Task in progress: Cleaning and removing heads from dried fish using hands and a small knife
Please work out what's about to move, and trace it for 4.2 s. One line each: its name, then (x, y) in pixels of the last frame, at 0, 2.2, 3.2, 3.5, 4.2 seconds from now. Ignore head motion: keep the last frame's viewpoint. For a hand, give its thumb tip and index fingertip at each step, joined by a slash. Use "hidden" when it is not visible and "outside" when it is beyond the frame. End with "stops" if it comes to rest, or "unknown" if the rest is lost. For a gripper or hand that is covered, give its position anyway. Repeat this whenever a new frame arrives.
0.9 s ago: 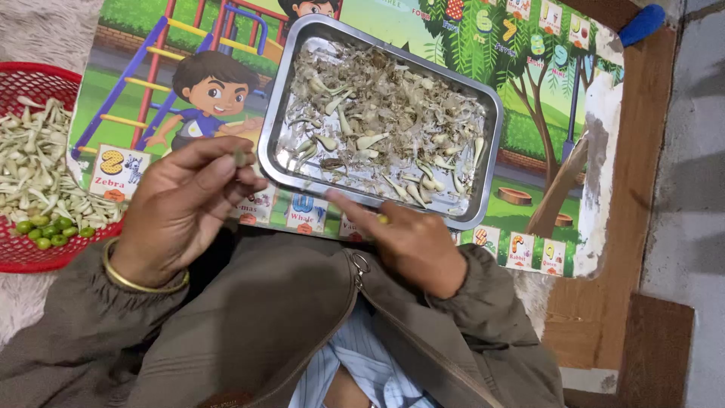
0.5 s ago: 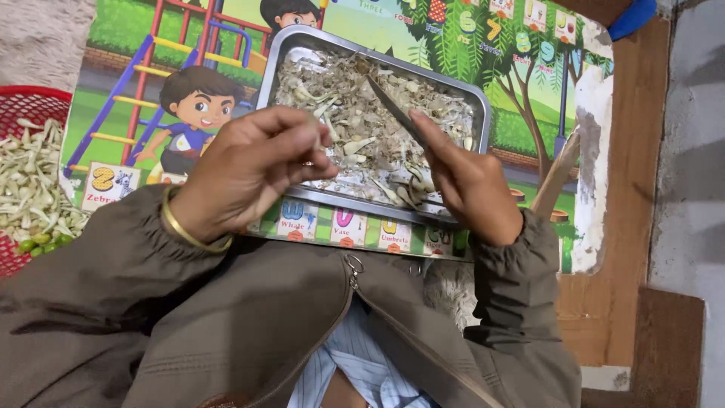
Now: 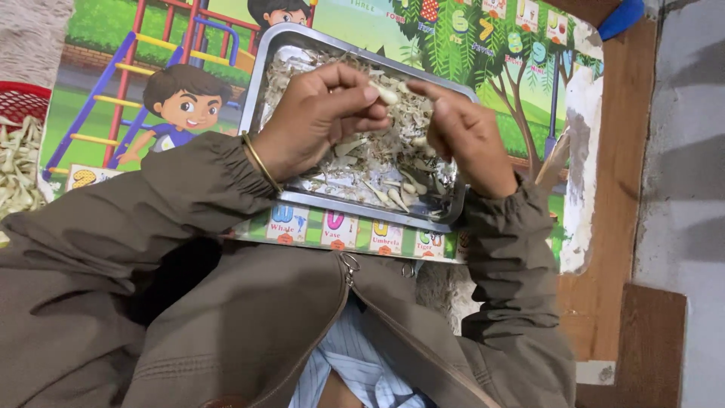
small knife: hidden (434, 97) (430, 103) (417, 133) (429, 146)
right hand: (437, 106)/(412, 86) (443, 125)/(430, 90) (434, 126)/(435, 86) (433, 158)/(427, 121) (450, 168)/(441, 138)

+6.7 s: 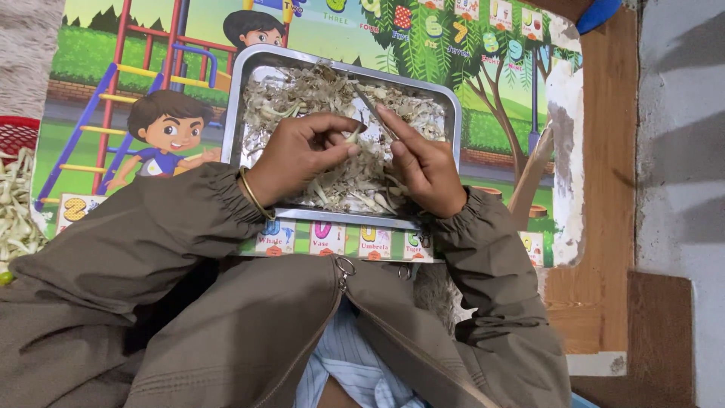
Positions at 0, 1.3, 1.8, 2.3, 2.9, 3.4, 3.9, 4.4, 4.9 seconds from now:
small knife: (379, 118) (382, 122) (379, 136) (368, 149) (380, 121) (379, 121) (359, 152) (365, 146) (375, 131)
left hand: (355, 151)/(359, 127) (346, 137)/(367, 123) (352, 148)/(371, 126) (348, 149)/(370, 128) (352, 149)/(375, 133) (353, 151)/(373, 132) (352, 159)/(363, 126) (358, 161)/(367, 129) (356, 161)/(366, 134)
right hand: (390, 150)/(375, 109) (394, 151)/(380, 110) (390, 156)/(379, 109) (387, 163)/(376, 114) (396, 148)/(383, 114) (393, 151)/(378, 109) (382, 170)/(371, 126) (383, 166)/(371, 126) (389, 157)/(383, 117)

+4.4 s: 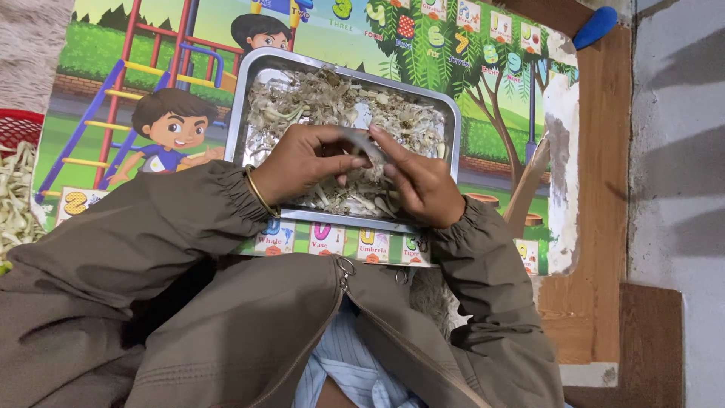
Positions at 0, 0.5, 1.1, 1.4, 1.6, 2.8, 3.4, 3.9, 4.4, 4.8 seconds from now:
small knife: (369, 150) (379, 136) (359, 152) (369, 145) (366, 140) (377, 140) (360, 150) (359, 148) (363, 152) (369, 147)
right hand: (386, 170)/(375, 131) (392, 162)/(387, 122) (381, 172)/(374, 134) (388, 168)/(384, 129) (387, 167)/(375, 132) (388, 164)/(390, 122) (378, 169)/(372, 129) (383, 171)/(372, 138) (384, 173)/(379, 128) (386, 170)/(380, 128)

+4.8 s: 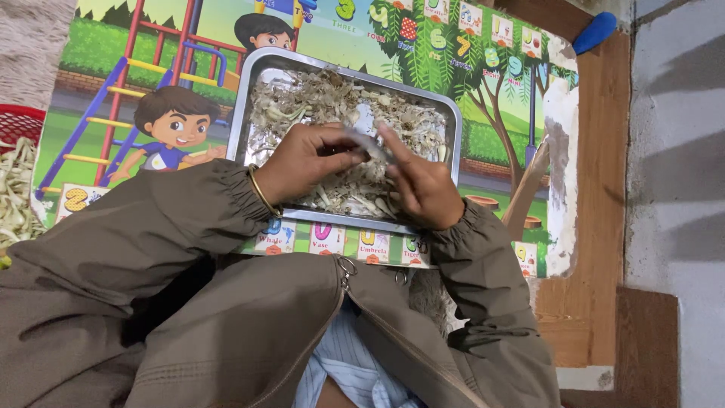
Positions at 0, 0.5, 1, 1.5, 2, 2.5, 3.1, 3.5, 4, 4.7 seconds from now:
small knife: (372, 147) (385, 134) (361, 156) (359, 154) (376, 133) (386, 131) (363, 151) (360, 152) (376, 137) (362, 150)

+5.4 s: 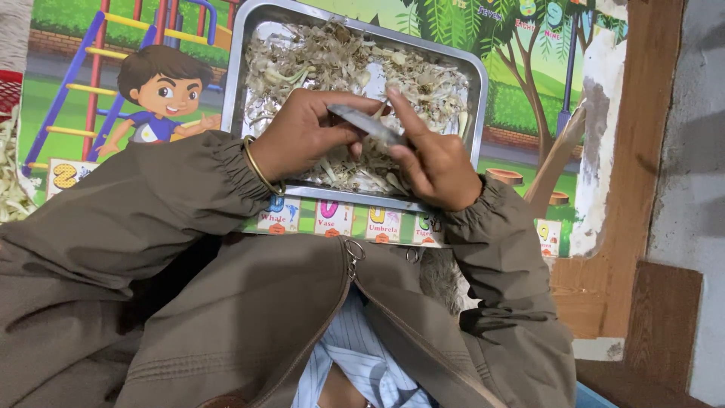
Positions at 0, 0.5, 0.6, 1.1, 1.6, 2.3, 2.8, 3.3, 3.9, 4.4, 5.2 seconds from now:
small knife: (370, 127) (377, 119) (397, 109) (370, 131) (384, 116) (383, 114) (399, 101) (371, 129) (391, 108) (377, 122) (368, 129)
right hand: (393, 147)/(393, 92) (394, 144)/(398, 86) (405, 139)/(413, 81) (394, 149)/(401, 90) (400, 142)/(416, 91) (401, 138)/(415, 81) (413, 134)/(431, 78) (391, 149)/(401, 87) (403, 136)/(430, 82) (393, 140)/(414, 76) (386, 147)/(403, 82)

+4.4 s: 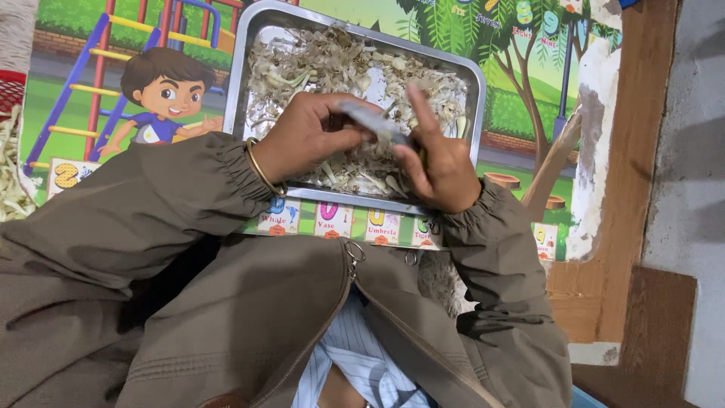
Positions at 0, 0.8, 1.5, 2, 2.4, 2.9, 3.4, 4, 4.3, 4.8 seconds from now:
small knife: (378, 126) (369, 132) (380, 121) (368, 134) (367, 132) (367, 128) (378, 114) (394, 104) (373, 121) (371, 126)
small pale dried fish piece: (385, 113) (379, 117) (380, 118) (380, 119) (377, 118) (374, 116) (371, 125) (370, 125) (370, 130) (369, 131)
left hand: (369, 136)/(380, 116) (369, 138)/(381, 114) (371, 140)/(381, 117) (367, 140)/(377, 116) (367, 136)/(380, 112) (363, 132)/(382, 112) (371, 130)/(382, 121) (366, 135)/(375, 137) (369, 133)/(378, 127) (367, 139)/(384, 117)
right hand: (394, 143)/(415, 81) (386, 150)/(404, 86) (396, 145)/(417, 85) (384, 149)/(403, 84) (384, 150)/(388, 94) (387, 150)/(386, 103) (400, 141)/(398, 97) (415, 136)/(414, 95) (392, 147)/(385, 103) (391, 145)/(390, 94)

